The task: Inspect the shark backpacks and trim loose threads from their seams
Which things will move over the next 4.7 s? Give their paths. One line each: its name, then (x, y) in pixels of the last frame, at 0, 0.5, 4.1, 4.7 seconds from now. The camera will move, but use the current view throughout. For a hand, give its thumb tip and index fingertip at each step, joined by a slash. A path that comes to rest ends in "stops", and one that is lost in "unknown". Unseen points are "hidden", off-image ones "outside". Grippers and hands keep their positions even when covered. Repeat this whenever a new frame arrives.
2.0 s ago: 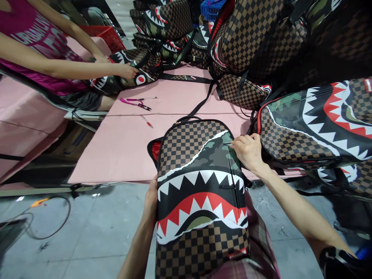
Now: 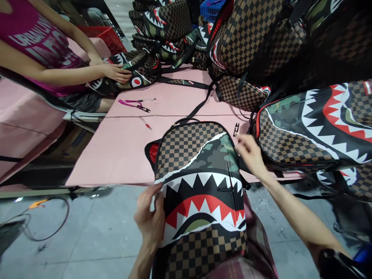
checkered and camo shark backpack: (201, 195) (200, 210) (195, 206) (196, 188)
small black thread snips: (236, 129) (236, 129) (236, 129) (246, 148)
left hand: (164, 193)/(165, 185) (211, 192)/(210, 182) (213, 204)/(218, 181) (221, 189)/(222, 174)
right hand: (232, 150)/(229, 143) (241, 237)/(237, 234) (215, 198)/(217, 195) (234, 129)/(237, 125)

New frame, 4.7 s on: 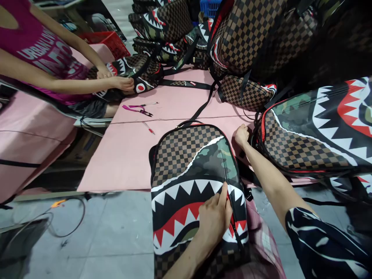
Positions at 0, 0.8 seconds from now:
small black thread snips: (257, 171) (281, 225)
left hand: (224, 200)/(226, 184) (247, 274)/(251, 256)
right hand: (237, 132)/(240, 128) (269, 213)/(261, 201)

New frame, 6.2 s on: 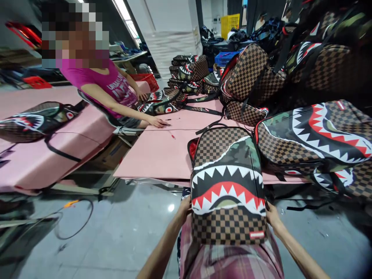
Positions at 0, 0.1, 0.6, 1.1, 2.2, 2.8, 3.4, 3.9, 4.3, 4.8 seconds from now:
checkered and camo shark backpack: (227, 186) (227, 187) (227, 184) (227, 178) (229, 187) (224, 187) (224, 185) (223, 188) (224, 191) (225, 193)
small black thread snips: (267, 205) (269, 199) (253, 133) (257, 127) hidden hidden hidden (265, 145) (265, 174) (263, 173)
left hand: (194, 189)/(195, 192) (189, 183)/(190, 184) (201, 144)/(202, 142) (196, 142)/(196, 138) (221, 180)/(218, 185) (210, 184)/(206, 183) (212, 179)/(208, 176) stops
right hand: (260, 202)/(257, 198) (265, 197)/(262, 195) (248, 134)/(247, 136) (248, 129)/(250, 129) (252, 177)/(247, 180) (237, 163)/(236, 164) unknown

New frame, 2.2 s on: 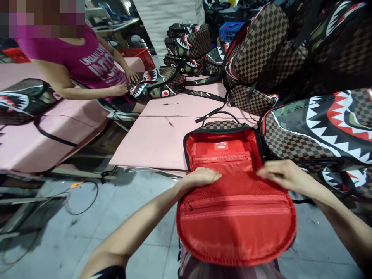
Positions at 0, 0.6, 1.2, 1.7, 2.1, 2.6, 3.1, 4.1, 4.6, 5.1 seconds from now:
checkered and camo shark backpack: (231, 186) (225, 183) (225, 180) (224, 183) (225, 186) (226, 187) (215, 192) (183, 202) (219, 185) (219, 183)
small black thread snips: hidden hidden hidden (275, 140) (269, 170) (268, 168) (259, 164) hidden hidden hidden
left hand: (222, 177)/(218, 182) (209, 179)/(205, 177) (212, 174)/(208, 169) (212, 173)/(208, 170) (213, 173)/(208, 170) (213, 173)/(209, 170) (127, 158)/(127, 151) (137, 110)/(140, 113) (174, 165)/(180, 169) (174, 160)/(178, 160)
right hand: (259, 178)/(252, 181) (240, 157)/(238, 158) unknown

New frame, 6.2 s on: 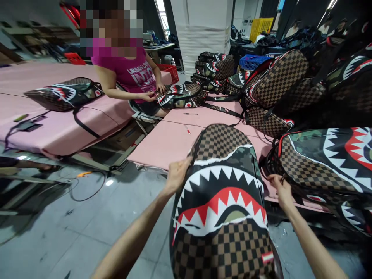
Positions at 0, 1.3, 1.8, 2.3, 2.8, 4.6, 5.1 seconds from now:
checkered and camo shark backpack: (222, 205) (235, 216) (234, 202) (238, 193) (244, 192) (216, 193) (186, 221)
small black thread snips: (282, 180) hidden hidden hidden (297, 234) (274, 199) (288, 225)
left hand: (190, 156)/(182, 169) (234, 192)/(236, 190) (232, 241)/(236, 236) (231, 272)/(239, 258) (253, 254)/(256, 255) (203, 209)/(201, 207) unknown
right hand: (275, 175)/(271, 177) (251, 230)/(259, 229) (261, 238)/(259, 244) (261, 259)/(257, 260) (291, 231)/(286, 232) (262, 198)/(259, 197) (231, 196)/(225, 201)

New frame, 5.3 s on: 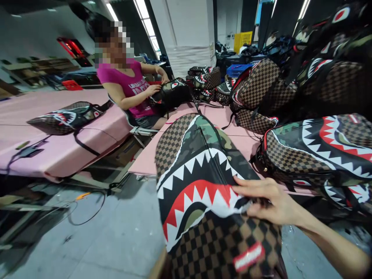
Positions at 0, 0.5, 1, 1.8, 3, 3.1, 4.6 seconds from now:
checkered and camo shark backpack: (212, 200) (225, 193) (227, 200) (232, 183) (267, 164) (269, 166) (209, 137)
small black thread snips: (263, 202) (234, 261) (241, 194) (260, 255) outside outside hidden
right hand: (243, 208)/(231, 191) (227, 238)/(216, 235) (236, 201)/(238, 199) (253, 229)/(243, 232) (249, 269)/outside (249, 268)/(250, 278) (233, 204)/(226, 205)

